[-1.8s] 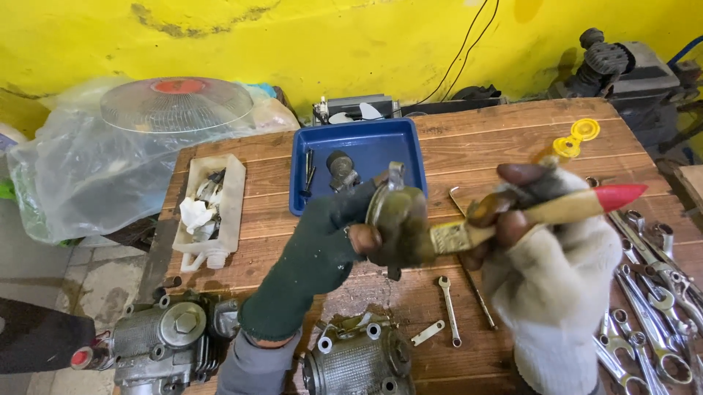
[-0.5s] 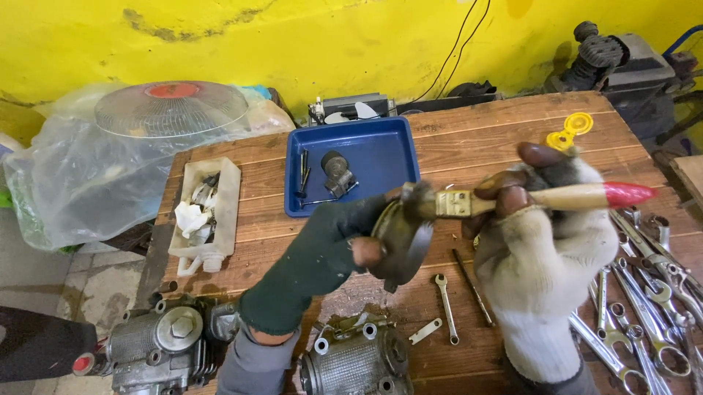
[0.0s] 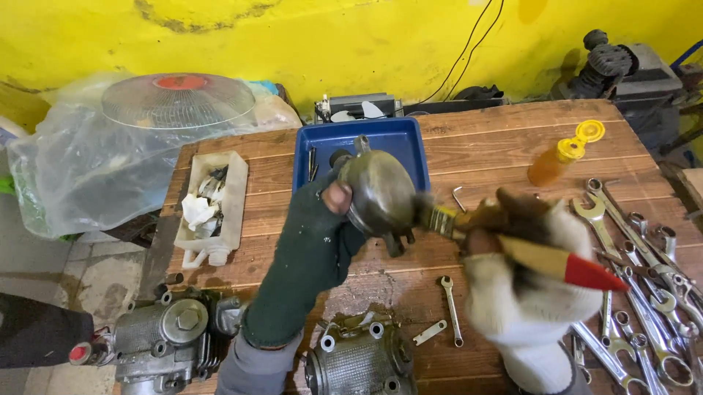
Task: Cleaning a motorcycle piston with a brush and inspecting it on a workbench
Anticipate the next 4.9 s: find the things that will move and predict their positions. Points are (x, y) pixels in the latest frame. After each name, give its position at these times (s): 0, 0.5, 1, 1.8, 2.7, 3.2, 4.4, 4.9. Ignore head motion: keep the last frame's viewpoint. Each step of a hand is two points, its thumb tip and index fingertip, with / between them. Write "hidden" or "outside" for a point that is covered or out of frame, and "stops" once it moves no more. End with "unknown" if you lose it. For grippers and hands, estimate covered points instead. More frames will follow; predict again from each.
round metal engine cover: (379, 194) (378, 186) (405, 207) (410, 208) (359, 177) (364, 181) (301, 209) (362, 226)
red-tipped wooden paintbrush: (518, 248) (522, 264) (528, 240) (507, 245) (519, 212) (522, 225) (448, 299) (448, 299)
left hand: (345, 190)/(376, 177) (351, 179)/(379, 163) (412, 239)/(413, 175) (422, 242)/(412, 170) (383, 211)/(331, 143) (388, 211)/(342, 146) (380, 256)/(377, 183) (331, 197)/(367, 195)
right hand: (489, 234)/(530, 201) (479, 251)/(515, 210) (494, 224)/(534, 184) (468, 231)/(482, 198) (497, 202)/(518, 163) (497, 213)/(522, 174) (465, 271)/(483, 243) (452, 367)/(423, 333)

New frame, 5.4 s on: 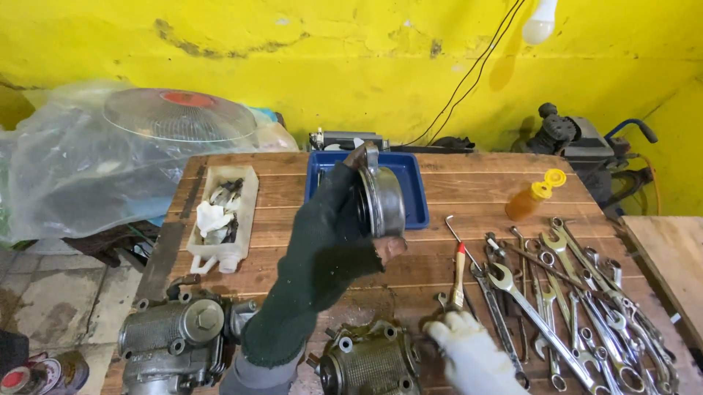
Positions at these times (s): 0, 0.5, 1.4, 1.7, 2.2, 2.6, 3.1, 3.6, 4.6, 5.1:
round metal engine cover: (380, 201) (398, 224) (417, 218) (419, 214) (415, 215) (412, 209) (416, 218) (416, 217) (406, 206) (409, 207)
small metal scraper blade: hidden hidden (437, 218) (434, 223) (437, 215) (431, 223) (448, 201) (437, 209) (432, 220) (434, 220)
left hand: (400, 241)/(366, 148) (412, 270)/(406, 170) (406, 173)/(443, 180) (428, 217)/(438, 171) (409, 176)/(434, 178) (409, 193)/(431, 168) (431, 254)/(438, 176) (423, 230)/(432, 170) (397, 166)/(421, 170) (399, 168)/(423, 171)
right hand: (458, 355)/(428, 327) (475, 259)/(479, 224) (464, 233)/(471, 220) (456, 233)/(470, 226) (461, 236)/(459, 233) (457, 234)/(461, 228) (466, 210)/(460, 200) (456, 224)/(464, 213) (454, 235)/(464, 227) (451, 229)/(466, 221)

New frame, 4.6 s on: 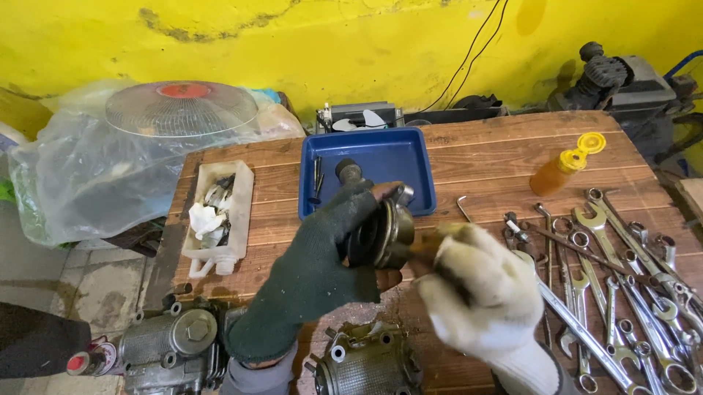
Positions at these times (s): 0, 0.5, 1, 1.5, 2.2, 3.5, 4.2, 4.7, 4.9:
round metal engine cover: (384, 234) (386, 236) (386, 238) (388, 237) (396, 229) (387, 226) (382, 254) (378, 249) (371, 247)
small metal scraper blade: (409, 252) (411, 253) (407, 262) (414, 254) (420, 222) (404, 216) (408, 245) (403, 238) (392, 251)
left hand: (375, 191)/(401, 195) (376, 193)/(403, 196) (392, 241)/(403, 190) (406, 271)/(408, 198) (402, 267)/(399, 172) (396, 264)/(389, 195) (398, 292)/(391, 197) (397, 290)/(392, 207) (396, 284)/(392, 207)
right hand: (433, 269)/(441, 264) (431, 261)/(443, 256) (434, 268)/(445, 270) (432, 268)/(446, 266) (443, 235)/(437, 223) (412, 216)/(406, 214) (426, 252)/(418, 257) (421, 251)/(412, 253) (414, 263)/(408, 264)

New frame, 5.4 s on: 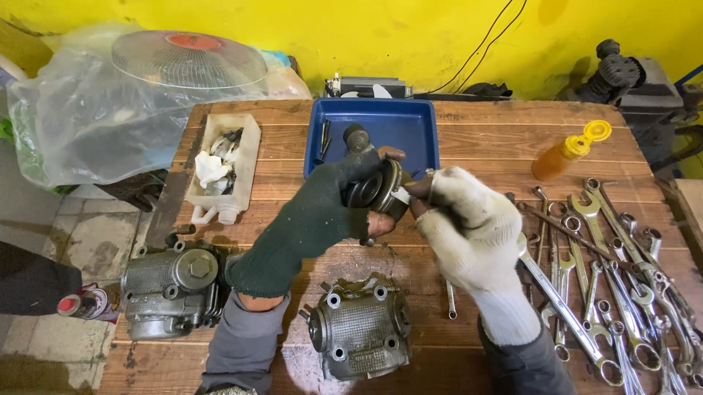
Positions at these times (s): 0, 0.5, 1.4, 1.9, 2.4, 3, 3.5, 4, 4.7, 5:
small metal scraper blade: (404, 195) (400, 202) (394, 210) (397, 206) (422, 182) (397, 206) (397, 207) (400, 194) (408, 197) (418, 193)
left hand: (403, 231)/(404, 157) (398, 220)/(404, 154) (395, 224)/(403, 153) (403, 237)/(409, 164) (399, 236)/(416, 163) (399, 229)/(416, 157) (391, 224)/(406, 152) (374, 162)/(411, 165) (380, 230)/(402, 141) (395, 227)/(409, 151)
right hand: (422, 208)/(412, 195) (420, 210)/(415, 215) (419, 218)/(422, 222) (419, 211)/(421, 215) (441, 198)/(434, 185) (420, 216)/(416, 219) (424, 215)/(420, 223) (420, 205)/(422, 204) (430, 208)/(419, 197) (440, 209)/(435, 201)

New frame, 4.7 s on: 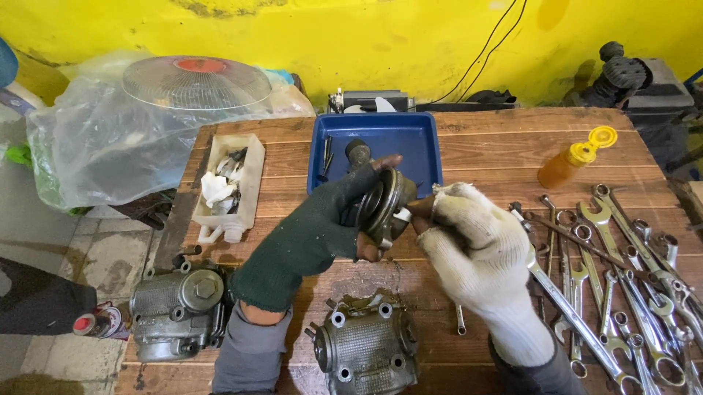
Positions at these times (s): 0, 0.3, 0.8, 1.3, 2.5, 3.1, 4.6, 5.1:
round metal engine cover: (387, 206) (389, 209) (392, 209) (394, 221) (395, 202) (395, 196) (394, 208) (400, 202)
small metal scraper blade: (404, 215) (415, 210) (409, 214) (412, 216) (415, 208) (408, 212) (418, 203) (426, 196)
left hand: (379, 248)/(397, 159) (393, 246)/(405, 168) (394, 253)/(409, 170) (398, 266)/(419, 184) (385, 229)/(400, 163) (385, 224)/(404, 165) (395, 247)/(413, 166) (403, 251)/(410, 156)
right hand: (427, 226)/(415, 215) (438, 226)/(432, 219) (431, 231)/(432, 223) (436, 228)/(438, 226) (436, 225)/(440, 219) (439, 225)/(439, 215) (441, 221)/(442, 208) (440, 218)/(435, 200)

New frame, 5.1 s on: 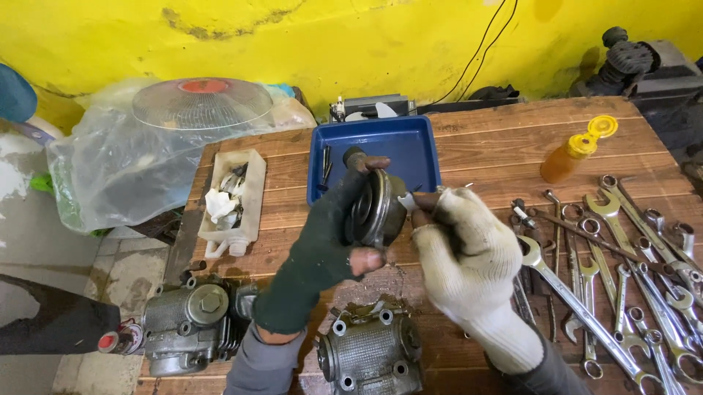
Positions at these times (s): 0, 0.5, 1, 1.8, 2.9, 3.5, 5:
round metal engine cover: (379, 210) (384, 204) (378, 201) (376, 210) (380, 215) (379, 216) (378, 194)
small metal scraper blade: (408, 202) (407, 204) (396, 218) (406, 207) (403, 211) (399, 221) (390, 210)
left hand: (382, 258)/(390, 163) (389, 248)/(385, 159) (379, 243)/(381, 155) (377, 258)/(386, 159) (380, 266)/(392, 168) (380, 264)/(394, 167) (350, 182)/(390, 173)
right hand: (423, 223)/(416, 206) (424, 226)/(427, 226) (416, 236)/(418, 234) (426, 233)/(430, 233) (429, 231)/(428, 223) (427, 234)/(426, 236) (406, 220)/(407, 208)

